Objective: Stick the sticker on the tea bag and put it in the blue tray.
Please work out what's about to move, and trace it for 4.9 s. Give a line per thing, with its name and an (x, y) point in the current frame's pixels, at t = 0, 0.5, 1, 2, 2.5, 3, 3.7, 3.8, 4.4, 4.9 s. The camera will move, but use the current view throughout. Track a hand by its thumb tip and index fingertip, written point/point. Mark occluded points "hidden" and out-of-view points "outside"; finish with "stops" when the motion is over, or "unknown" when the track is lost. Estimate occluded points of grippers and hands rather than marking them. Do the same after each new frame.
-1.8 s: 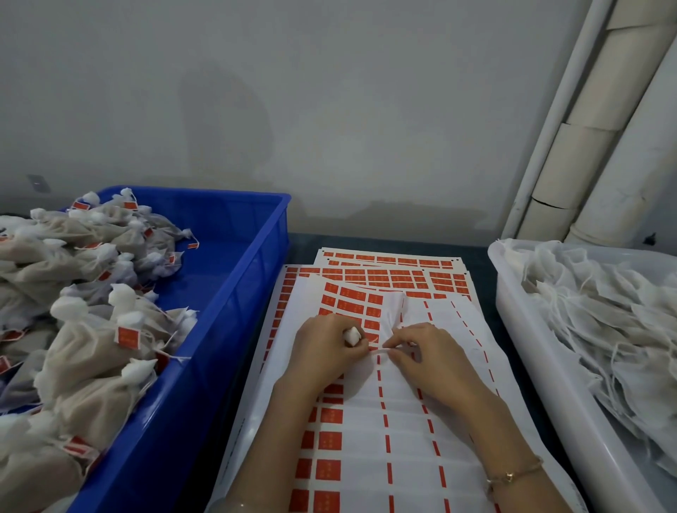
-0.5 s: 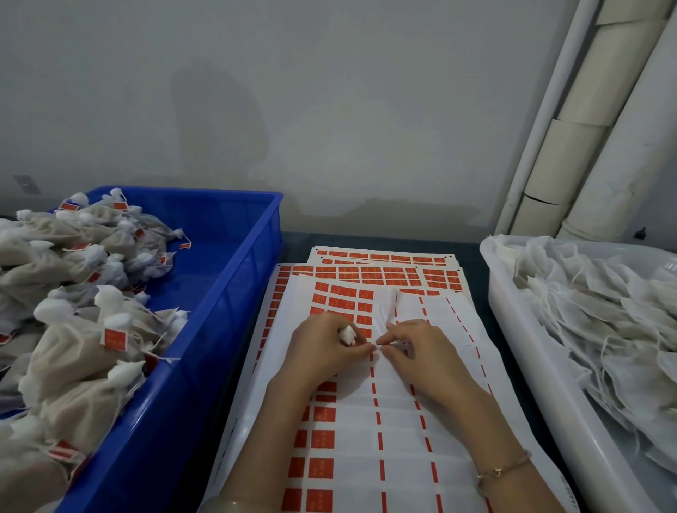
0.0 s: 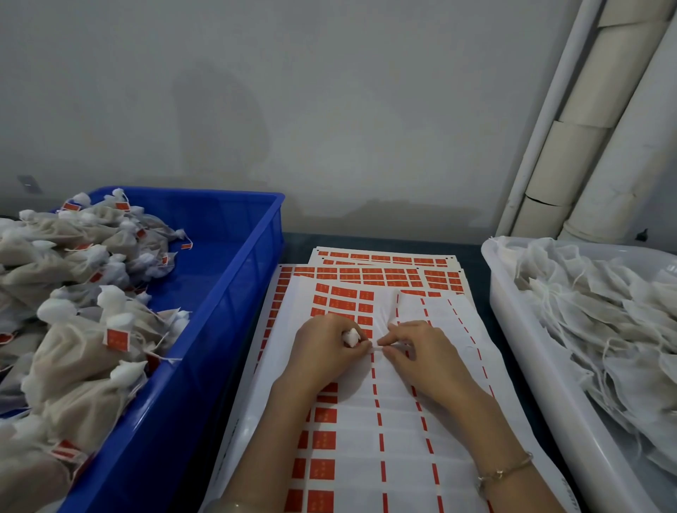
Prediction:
white drawstring tea bag: (350, 338) (335, 328) (350, 335) (342, 331) (322, 319) (346, 328) (362, 335) (371, 341) (362, 328) (358, 327)
red sticker label: (363, 344) (359, 342) (364, 341) (357, 333) (351, 305) (393, 322) (415, 315) (409, 318) (390, 328) (390, 326)
left hand: (369, 337)/(364, 333) (359, 327)/(349, 332) (367, 334)/(362, 331) (359, 323)/(350, 325) (348, 293)/(338, 300) (372, 309)/(368, 316) (392, 335)/(387, 336) (402, 346)/(400, 344) (394, 319)/(388, 321) (388, 315)/(380, 314)
right hand: (379, 347)/(377, 340) (380, 346)/(377, 337) (380, 345)/(376, 337) (379, 345)/(376, 335) (379, 325)/(380, 310) (395, 313)/(397, 311) (418, 304)/(423, 301) (410, 307)/(414, 303) (389, 319)/(391, 316) (389, 318)/(390, 315)

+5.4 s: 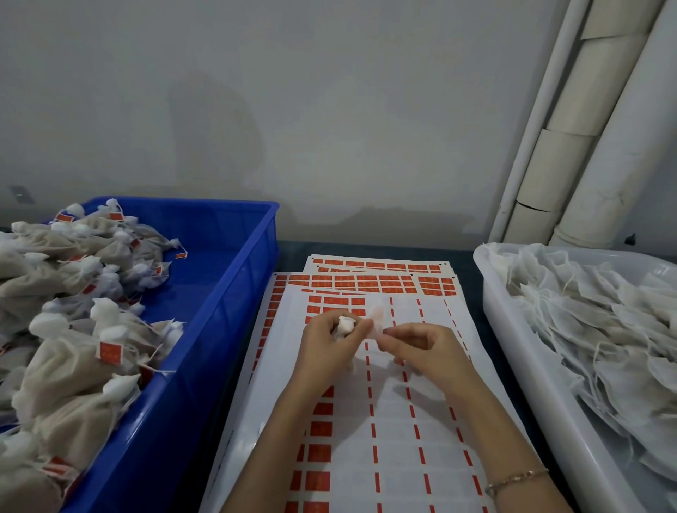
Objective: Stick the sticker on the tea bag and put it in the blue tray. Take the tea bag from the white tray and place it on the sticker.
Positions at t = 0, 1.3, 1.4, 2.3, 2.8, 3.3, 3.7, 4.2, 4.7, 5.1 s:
white drawstring tea bag: (345, 330) (352, 339) (350, 340) (347, 342) (343, 343) (348, 342) (347, 350) (309, 358) outside outside
red sticker label: (376, 324) (385, 335) (382, 335) (378, 333) (373, 343) (379, 345) (376, 345) (350, 322) hidden hidden
left hand: (371, 316)/(367, 319) (379, 322)/(373, 338) (374, 320)/(370, 339) (371, 319)/(368, 333) (372, 320)/(362, 331) (370, 330)/(367, 333) (375, 340)/(367, 344) (321, 332)/(324, 322) (7, 353)/outside (37, 379)/(14, 339)
right hand: (377, 333)/(379, 330) (387, 328)/(390, 318) (387, 331)/(390, 318) (381, 341)/(378, 330) (377, 346)/(373, 339) (375, 349)/(376, 333) (379, 339)/(384, 320) (343, 314)/(343, 298) (7, 377)/(20, 345) (49, 389)/(65, 366)

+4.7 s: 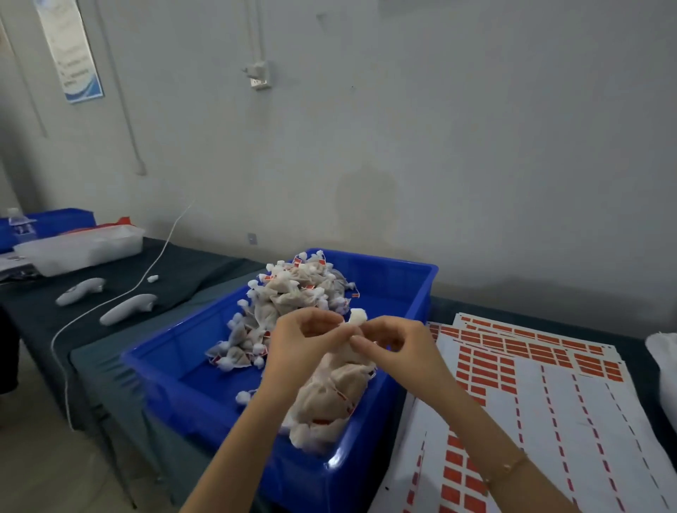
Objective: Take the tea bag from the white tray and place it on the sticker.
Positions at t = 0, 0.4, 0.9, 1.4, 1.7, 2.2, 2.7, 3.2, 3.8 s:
white drawstring tea bag: hidden hidden hidden outside outside outside outside outside (510, 428)
left hand: (356, 327)/(346, 318) (341, 346)/(335, 324) outside outside outside outside outside outside (514, 392)/(514, 406)
right hand: (352, 338)/(351, 326) (362, 349)/(360, 342) outside outside outside outside outside outside (519, 404)/(519, 400)

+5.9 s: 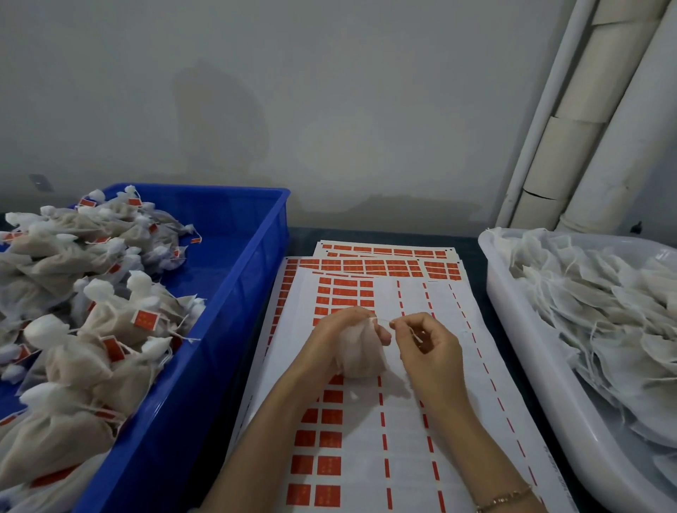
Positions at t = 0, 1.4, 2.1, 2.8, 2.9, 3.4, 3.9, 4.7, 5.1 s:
white drawstring tea bag: (360, 349) (355, 321) (365, 323) (365, 340) (365, 340) (368, 344) (375, 344) (371, 347) (368, 351)
left hand: (386, 306)/(403, 308) (365, 302)/(377, 301) (374, 331)/(375, 317) (370, 320)/(371, 314) (369, 321)/(369, 314) (371, 324)/(368, 318) (371, 323)/(380, 323) (379, 324)/(381, 320) (372, 323)/(379, 328)
right hand: (393, 321)/(394, 324) (426, 318)/(425, 323) (365, 344)/(359, 346) (386, 326)/(385, 319) (386, 325)/(388, 317) (387, 335)/(383, 327) (382, 340)/(385, 325) (382, 344)/(387, 329) (372, 341)/(381, 330)

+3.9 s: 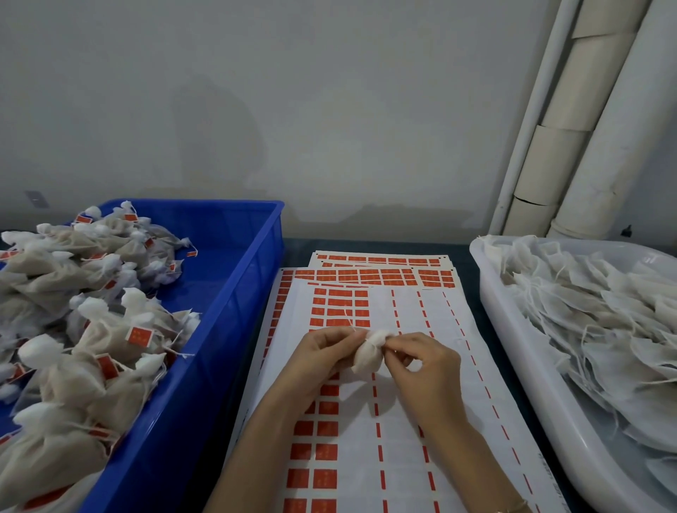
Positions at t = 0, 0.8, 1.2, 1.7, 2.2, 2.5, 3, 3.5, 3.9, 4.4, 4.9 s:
white drawstring tea bag: (369, 354) (365, 357) (362, 361) (364, 371) (349, 354) (352, 360) (342, 355) (331, 337) (330, 328) (335, 328) (345, 328)
left hand: (365, 333)/(374, 332) (372, 334)/(374, 330) (366, 333)/(373, 338) (383, 335)/(386, 340) (357, 310)/(367, 325) (374, 325)/(373, 337) (356, 324)/(364, 325) (336, 305)/(340, 288) (375, 360)/(361, 328) (370, 355)/(365, 334) (371, 349)/(368, 335)
right hand: (376, 350)/(379, 334) (376, 354)/(381, 339) (366, 352)/(375, 339) (371, 347)/(379, 341) (397, 346)/(405, 341) (397, 344)/(404, 340) (388, 324)/(392, 322) (366, 351)/(368, 333) (365, 359)/(367, 320) (367, 355)/(368, 325) (375, 352)/(371, 329)

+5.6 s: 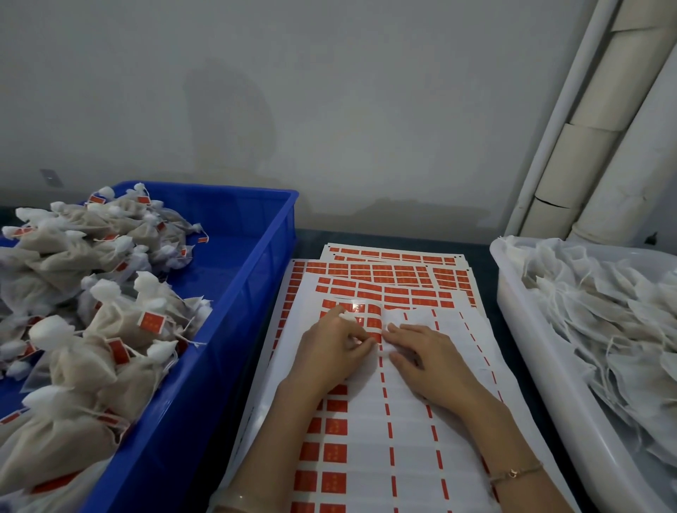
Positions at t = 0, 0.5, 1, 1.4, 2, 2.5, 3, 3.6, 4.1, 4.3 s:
white drawstring tea bag: (351, 336) (321, 320) (344, 323) (349, 337) (354, 328) (360, 335) (364, 339) (359, 338) (350, 327) (350, 328)
red sticker label: (370, 340) (347, 308) (382, 332) (426, 322) (407, 327) (416, 321) (400, 339) (393, 343) (385, 328) (384, 327)
left hand: (375, 338)/(370, 330) (341, 303)/(334, 300) (380, 322)/(378, 320) (378, 320)/(385, 313) (387, 320)/(390, 289) (392, 333)/(391, 334) (399, 339)/(398, 335) (392, 335)/(392, 333) (379, 318)/(376, 323) (378, 318)/(373, 324)
right hand: (386, 350)/(382, 326) (386, 351)/(383, 326) (371, 341)/(382, 303) (410, 321)/(419, 303) (414, 318)/(394, 321) (415, 314)/(411, 311) (391, 337)/(397, 324) (389, 339)/(395, 323) (393, 337)/(389, 329) (393, 338)/(391, 338)

